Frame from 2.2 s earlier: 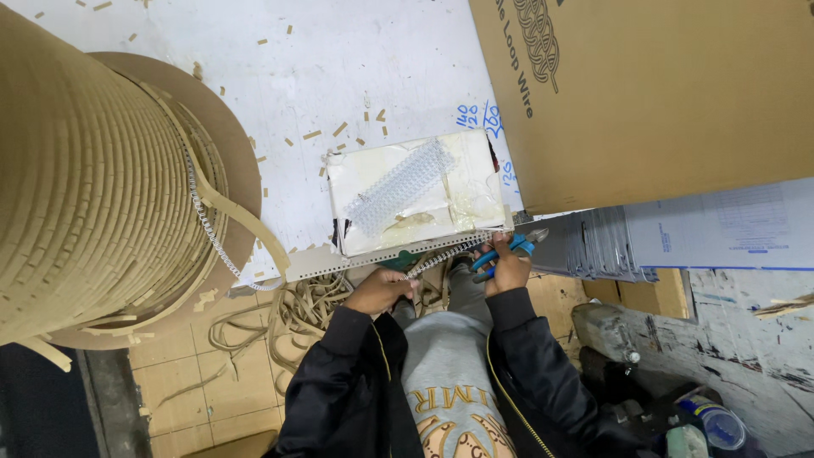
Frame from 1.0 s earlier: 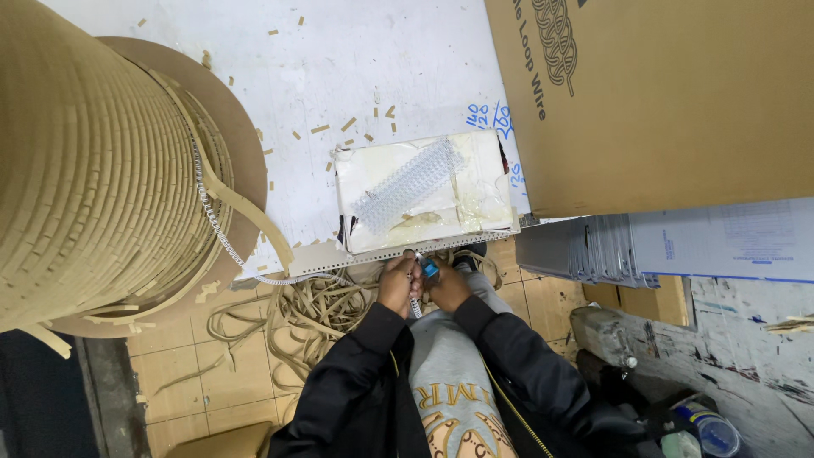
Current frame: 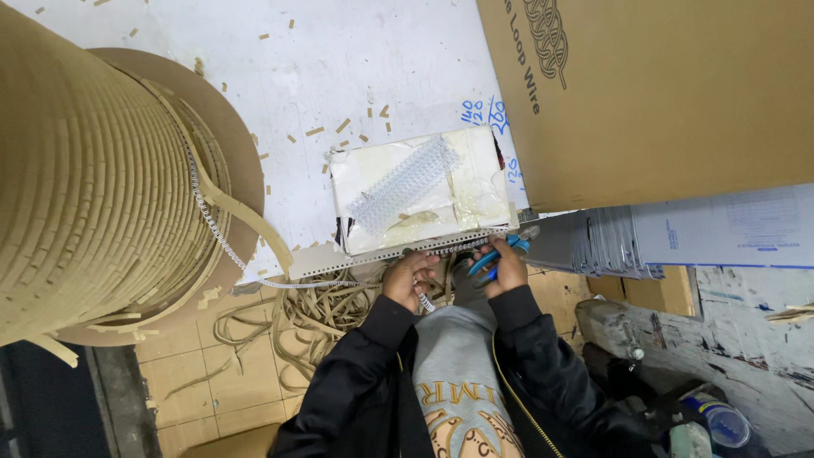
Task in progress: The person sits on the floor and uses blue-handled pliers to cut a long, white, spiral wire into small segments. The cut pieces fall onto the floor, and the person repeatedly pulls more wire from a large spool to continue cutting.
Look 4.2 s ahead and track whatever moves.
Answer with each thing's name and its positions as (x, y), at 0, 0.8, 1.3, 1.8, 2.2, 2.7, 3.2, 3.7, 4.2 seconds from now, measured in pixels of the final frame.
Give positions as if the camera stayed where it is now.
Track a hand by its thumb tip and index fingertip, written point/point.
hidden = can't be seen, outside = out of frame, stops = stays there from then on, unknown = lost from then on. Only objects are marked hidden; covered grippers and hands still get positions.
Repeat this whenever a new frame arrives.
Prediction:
blue-handled pliers: (509, 244) (469, 196) (463, 265) (520, 241) (520, 238) (519, 239) (469, 270) (431, 270) (459, 270)
short white spiral wire segment: (458, 247) (405, 194) hidden hidden hidden hidden hidden hidden hidden
left hand: (426, 254)/(427, 253) (383, 248)/(381, 225) (444, 253)/(452, 272) (424, 282)/(416, 279) (411, 282)/(407, 294) (398, 259)/(397, 284) (406, 260)/(416, 264) (410, 257)/(416, 256) (422, 249)/(422, 263)
right hand: (489, 235)/(487, 243) (452, 195)/(442, 188) (442, 278)/(448, 273) (499, 231)/(501, 236) (496, 232)/(502, 234) (493, 233)/(501, 234) (453, 270)/(453, 279) (427, 276)/(429, 260) (441, 274)/(442, 282)

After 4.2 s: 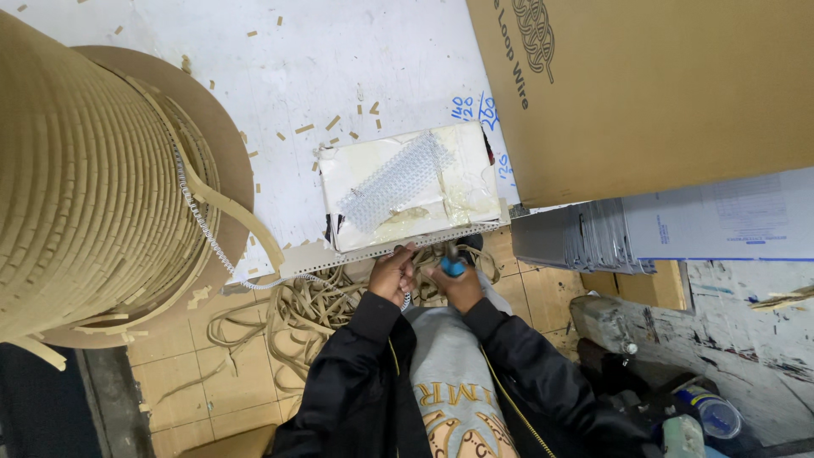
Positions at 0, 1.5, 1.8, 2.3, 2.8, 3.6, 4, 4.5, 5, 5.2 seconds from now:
blue-handled pliers: (452, 266) (470, 192) (463, 192) (484, 252) (513, 234) (452, 268) (426, 266) (423, 270) (504, 244) (502, 241)
short white spiral wire segment: (454, 235) (398, 191) (398, 191) hidden hidden hidden hidden hidden hidden hidden
left hand: (413, 245)/(414, 259) (379, 240)/(378, 231) (375, 239)/(379, 224) (440, 273)/(446, 279) (406, 273)/(408, 285) (400, 250)/(405, 271) (402, 253)/(406, 254) (414, 243)/(416, 259) (414, 244)/(414, 252) (414, 245)/(415, 249)
right hand: (433, 270)/(435, 278) (446, 192)/(438, 184) (437, 195)/(428, 188) (457, 246)/(464, 258) (487, 226)/(493, 228) (436, 271)/(439, 273) (422, 272)/(425, 257) (413, 277)/(429, 285) (486, 229)/(478, 243) (490, 224)/(483, 237)

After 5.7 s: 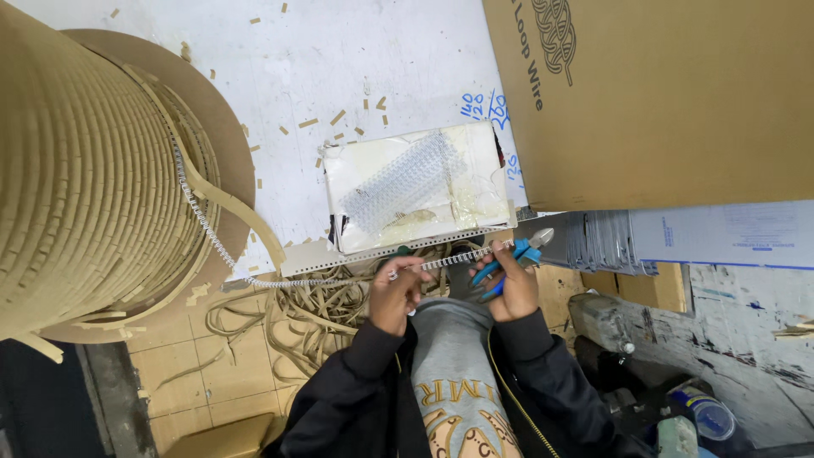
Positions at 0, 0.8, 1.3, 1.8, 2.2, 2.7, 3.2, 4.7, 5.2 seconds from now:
blue-handled pliers: (519, 253) (476, 215) (470, 270) (505, 241) (513, 241) (433, 268) (427, 266) (482, 207) (468, 199)
short white spiral wire segment: (458, 258) (406, 192) hidden hidden hidden hidden hidden hidden hidden
short white spiral wire segment: hidden hidden hidden hidden hidden hidden (459, 235) (406, 194) (406, 194)
left hand: (415, 267)/(419, 259) (379, 243)/(379, 220) (452, 259)/(453, 291) (415, 281)/(417, 290) (404, 251)/(407, 269) (405, 254)/(412, 258) (414, 247)/(418, 263) (379, 238)/(375, 223) (382, 245)/(389, 224)
right hand: (493, 242)/(488, 246) (449, 214)/(437, 207) (441, 271)/(448, 270) (484, 230)/(485, 235) (493, 228)/(491, 235) (433, 277)/(434, 269) (415, 272)/(431, 283) (458, 202)/(449, 194) (445, 197)/(436, 188)

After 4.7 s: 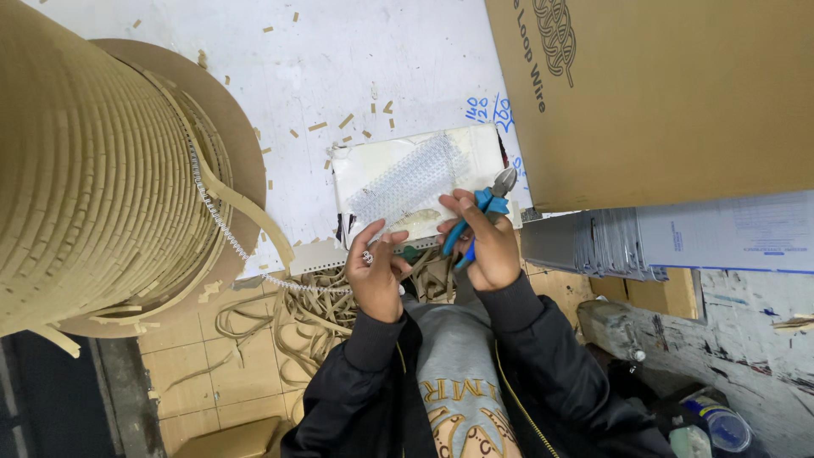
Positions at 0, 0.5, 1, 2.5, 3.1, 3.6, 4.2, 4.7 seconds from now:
blue-handled pliers: (486, 206) (473, 198) (459, 254) (433, 273) (431, 269) (478, 259) (503, 246) (506, 244)
long white spiral wire: (237, 248) (239, 246) (239, 244) (242, 240) (244, 238) stops
short white spiral wire segment: hidden hidden hidden hidden hidden (464, 236) (455, 241) (457, 253)
left hand: (385, 236)/(381, 222) (388, 243)/(395, 223) (414, 247)/(434, 247) (412, 253)/(417, 262) (417, 247)/(417, 258) (424, 248)/(419, 256) (423, 251)/(422, 253) (436, 258)/(442, 262)
right hand: (462, 201)/(454, 194) (450, 196)/(441, 188) (423, 269)/(427, 259) (433, 281)/(437, 286) (426, 272)/(426, 275) (455, 253)/(466, 267) (486, 233)/(483, 240) (488, 231)/(487, 240)

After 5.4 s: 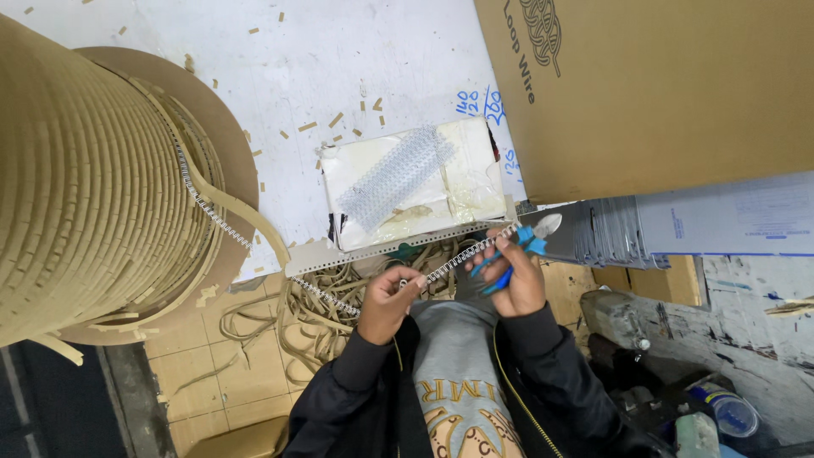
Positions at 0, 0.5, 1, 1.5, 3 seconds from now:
blue-handled pliers: (525, 242) (494, 199) (480, 184) (470, 171) (467, 178)
long white spiral wire: (238, 238) (231, 236) (231, 241) (232, 239) (218, 273)
short white spiral wire segment: (463, 256) (436, 231) (393, 181) hidden hidden
brown paper strip: (257, 220) (257, 220) (257, 220) (257, 220) (259, 186)
left hand: (420, 273)/(420, 272) (400, 249)/(413, 264) (388, 218)/(401, 244) (369, 252)/(368, 274) (290, 229)/(304, 237)
right hand: (498, 237)/(486, 231) (469, 197)/(457, 196) (455, 188)/(439, 183) (449, 178)/(433, 178) (447, 180)/(434, 186)

